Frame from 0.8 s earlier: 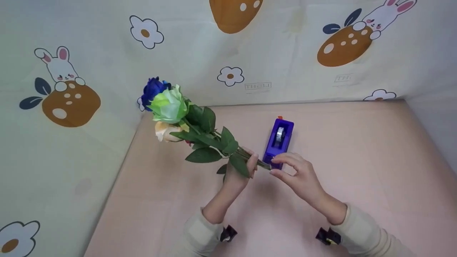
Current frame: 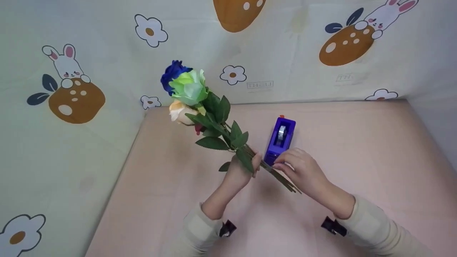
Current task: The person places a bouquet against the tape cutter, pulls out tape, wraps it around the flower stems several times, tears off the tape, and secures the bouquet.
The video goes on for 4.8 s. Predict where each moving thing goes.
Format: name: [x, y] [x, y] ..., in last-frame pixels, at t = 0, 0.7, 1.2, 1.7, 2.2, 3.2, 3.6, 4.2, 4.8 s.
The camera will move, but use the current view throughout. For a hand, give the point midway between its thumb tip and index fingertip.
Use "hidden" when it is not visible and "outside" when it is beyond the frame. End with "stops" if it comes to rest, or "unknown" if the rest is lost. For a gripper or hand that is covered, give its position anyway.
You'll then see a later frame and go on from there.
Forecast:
bouquet of artificial roses: [223, 128] [225, 128] [227, 131] [212, 131] [204, 140] [217, 131] [216, 131] [220, 131] [236, 125]
left hand: [259, 159] [262, 161] [264, 165] [262, 160] [256, 150] [250, 160] [249, 158] [251, 159] [264, 156]
right hand: [272, 168] [271, 168] [266, 172] [265, 167] [273, 157] [259, 175] [260, 182] [262, 180] [266, 179]

